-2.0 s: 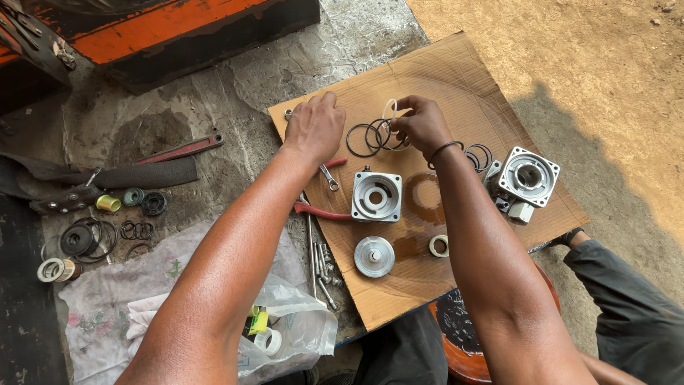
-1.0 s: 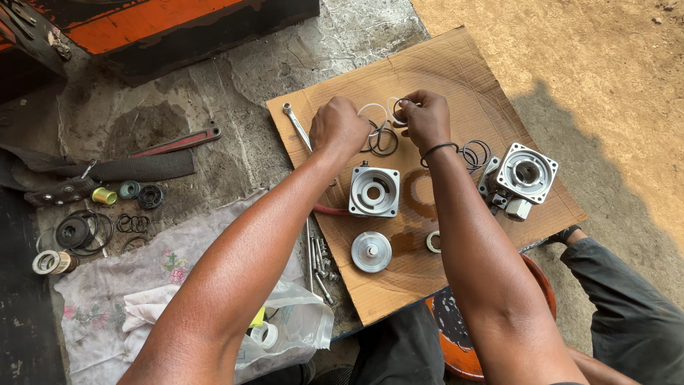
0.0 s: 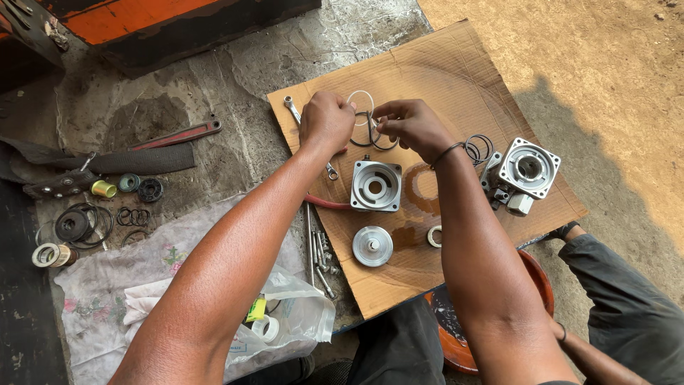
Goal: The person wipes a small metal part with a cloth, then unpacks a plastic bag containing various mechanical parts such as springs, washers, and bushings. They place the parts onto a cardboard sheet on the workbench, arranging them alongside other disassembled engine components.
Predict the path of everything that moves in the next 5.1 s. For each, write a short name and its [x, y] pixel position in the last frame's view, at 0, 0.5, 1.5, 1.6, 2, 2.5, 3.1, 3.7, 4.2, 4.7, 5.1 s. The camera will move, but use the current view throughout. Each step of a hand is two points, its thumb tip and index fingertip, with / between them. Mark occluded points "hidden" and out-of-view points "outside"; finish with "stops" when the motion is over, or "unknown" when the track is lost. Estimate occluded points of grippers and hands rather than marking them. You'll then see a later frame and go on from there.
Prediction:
clear plastic parts bag: [284, 318] [284, 318] [284, 318] [284, 318] [284, 318] [278, 262] [277, 241] [277, 234] [278, 249] stops
larger thin white ring: [360, 104] [363, 111] [359, 133] stops
medium black O-ring: [387, 128] [402, 92] hidden hidden hidden [395, 98] stops
black rubber cylinder: hidden hidden [353, 112] [367, 95] [356, 102] stops
left hand: [354, 103]/[351, 123] [354, 106]/[347, 115] [360, 69]/[363, 85] [352, 77]/[330, 74] [274, 288]/[267, 270] [253, 297]/[244, 254] [252, 272]/[245, 233] [260, 270]/[249, 231] [277, 273]/[256, 231] [281, 266]/[266, 240] [270, 263]/[256, 242]
right hand: [376, 128]/[374, 120] [411, 85]/[405, 90] [356, 106]/[361, 100] [360, 102]/[376, 92] [363, 87]/[379, 69] [280, 274]/[268, 256] [280, 239]/[284, 238] [274, 227]/[281, 227] [284, 245]/[283, 242] [291, 225]/[288, 233] [283, 222]/[285, 227]

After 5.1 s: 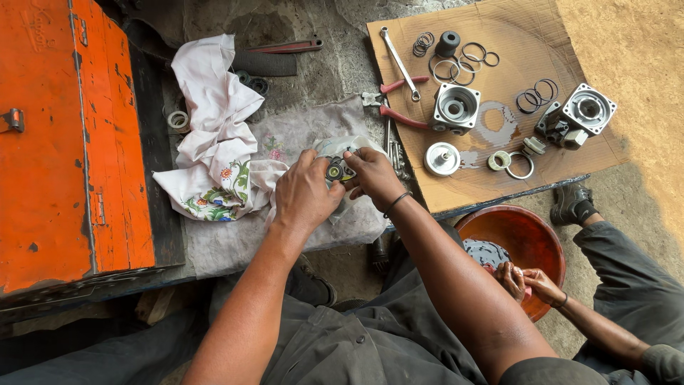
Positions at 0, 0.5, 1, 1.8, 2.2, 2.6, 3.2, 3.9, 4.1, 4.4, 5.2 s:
clear plastic parts bag: [344, 169] [344, 171] [347, 178] [349, 180] [349, 182] [350, 179] [343, 167] [339, 173] [335, 176] [340, 172] [343, 186]
white plastic bushing: hidden [345, 156] [350, 163] [503, 22] [468, 58] [464, 75] [470, 68] stops
large thin black O-ring: hidden hidden [350, 154] [472, 44] [462, 60] [465, 71] [470, 65] stops
brass bushing: hidden hidden hidden hidden hidden [340, 190] [340, 182] [361, 184] [353, 177] [359, 181] [379, 194]
brass bushing: hidden hidden hidden hidden hidden hidden hidden [332, 177] [331, 179] [337, 179] [355, 178]
left hand: [334, 185]/[322, 166] [327, 180]/[316, 168] [337, 174]/[328, 168] [341, 193]/[334, 168] [337, 201]/[329, 175] [339, 201]/[330, 175] [337, 201]/[320, 162] [337, 205]/[326, 192] [336, 208]/[326, 195] [334, 216]/[325, 200] [339, 207]/[331, 195]
right hand: [347, 154]/[345, 162] [350, 169]/[347, 160] [352, 179]/[353, 175] [494, 32]/[493, 30] [464, 70]/[469, 64] [469, 78]/[471, 73] [348, 180]/[348, 179] [365, 174]/[353, 167] [348, 158]/[343, 169] [328, 189]/[333, 185] [365, 170]/[357, 181]

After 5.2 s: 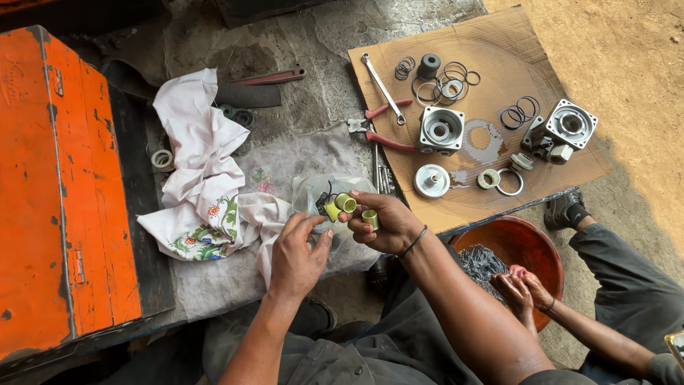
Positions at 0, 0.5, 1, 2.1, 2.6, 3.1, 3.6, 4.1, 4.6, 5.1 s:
clear plastic parts bag: [333, 212] [334, 211] [338, 212] [331, 218] [326, 213] [322, 212] [315, 212] [316, 219] [310, 217] [305, 216]
brass bushing: [370, 219] [379, 156] [390, 83] stops
brass bushing: [345, 203] hidden hidden [404, 86] stops
left hand: [331, 233]/[322, 221] [335, 238]/[327, 225] [339, 242]/[330, 229] [328, 245]/[322, 239] [316, 243]/[303, 245] [301, 244]/[292, 203] [301, 253]/[293, 203] [291, 254]/[287, 206] [287, 255]/[283, 205] [276, 255]/[270, 203]
right hand: [355, 193]/[347, 205] [405, 89]/[411, 82] [424, 70]/[424, 77] [350, 211]/[347, 210] [320, 224]/[322, 215] [329, 228]/[333, 222] [311, 235]/[312, 228] [307, 239]/[307, 235] [304, 225]/[304, 223] [281, 229]/[287, 223]

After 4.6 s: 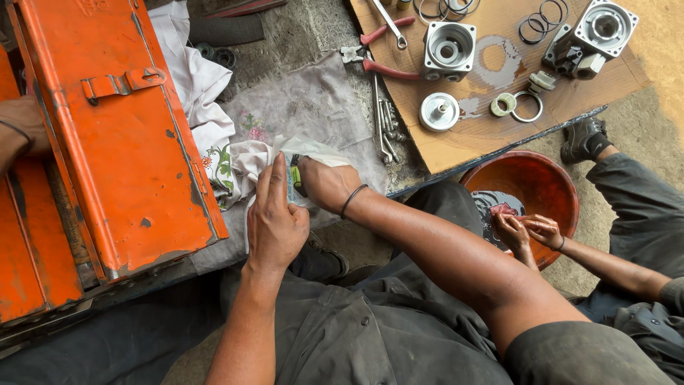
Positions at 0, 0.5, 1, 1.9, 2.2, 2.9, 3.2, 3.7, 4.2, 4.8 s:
black rubber disc seals: hidden hidden [300, 170] hidden hidden hidden hidden [306, 176] [334, 177] [327, 173]
left hand: [288, 206]/[277, 153] [277, 207]/[263, 152] [283, 201]/[267, 148] [300, 210]/[289, 160] [296, 210]/[285, 160] [295, 206]/[281, 159] [293, 213]/[281, 164] [292, 206]/[281, 157] [300, 198]/[291, 151] [309, 204]/[321, 170]
right hand: [304, 175]/[305, 173] [282, 181]/[288, 174] [305, 177]/[293, 161] [309, 180]/[306, 174] [315, 189]/[313, 183] [314, 187]/[312, 180] [311, 190]/[310, 188] [303, 168]/[304, 173] [346, 164]/[337, 170] [341, 160]/[330, 168]

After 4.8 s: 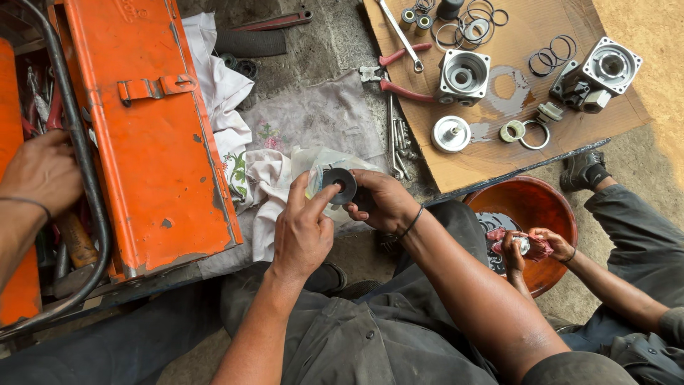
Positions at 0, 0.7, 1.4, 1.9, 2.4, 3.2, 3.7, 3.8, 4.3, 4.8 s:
clear plastic parts bag: [326, 176] [331, 178] [339, 205] [342, 212] [342, 204] [336, 179] [336, 175] [338, 175] [335, 176] [341, 179]
black rubber disc seals: [340, 186] [337, 193] outside [469, 7] stops
bunch of black O-rings: hidden hidden hidden hidden hidden hidden hidden hidden [334, 180] [351, 179]
left hand: [318, 215]/[333, 183] [309, 213]/[321, 184] [308, 220]/[313, 194] [308, 229]/[314, 202] [312, 222]/[315, 195] [311, 211]/[308, 172] [313, 207]/[311, 170] [314, 206]/[312, 168] [319, 201]/[314, 162] [327, 201]/[320, 166]
right hand: [352, 174]/[340, 181] [346, 174]/[333, 185] outside outside/[470, 6] outside [339, 195]/[338, 185] [343, 178]/[343, 176] [343, 177]/[344, 176] [348, 176]/[346, 170] [358, 184]/[363, 183]

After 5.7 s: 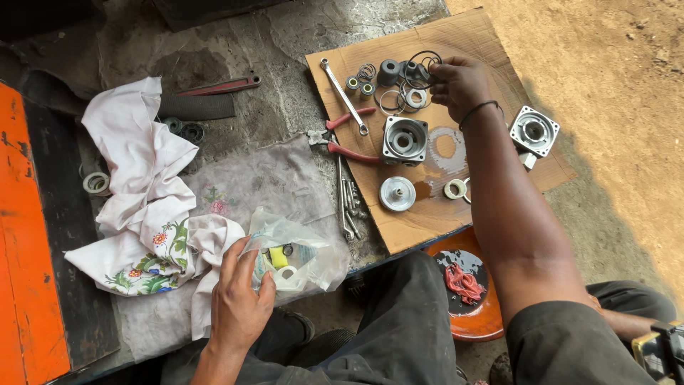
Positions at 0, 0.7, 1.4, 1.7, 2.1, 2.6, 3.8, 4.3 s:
clear plastic parts bag: [296, 252] [286, 245] [294, 232] [286, 235] [289, 234] [296, 232] [301, 228] [292, 223]
bunch of black O-rings: [423, 70] [406, 89] [406, 89] [406, 89] [406, 89] [406, 89] hidden hidden
left hand: [268, 276]/[254, 243] [268, 274]/[260, 237] [276, 266]/[270, 232] [271, 274]/[265, 232] [267, 276]/[261, 240] [275, 278]/[270, 239] [279, 254]/[275, 218] [267, 251]/[269, 206]
right hand: [431, 65]/[432, 70] [307, 268]/[300, 263] [304, 245]/[300, 238] [293, 242]/[283, 241] [288, 248]/[284, 240] [307, 251]/[301, 244] [294, 252]/[290, 242] [293, 250]/[296, 240]

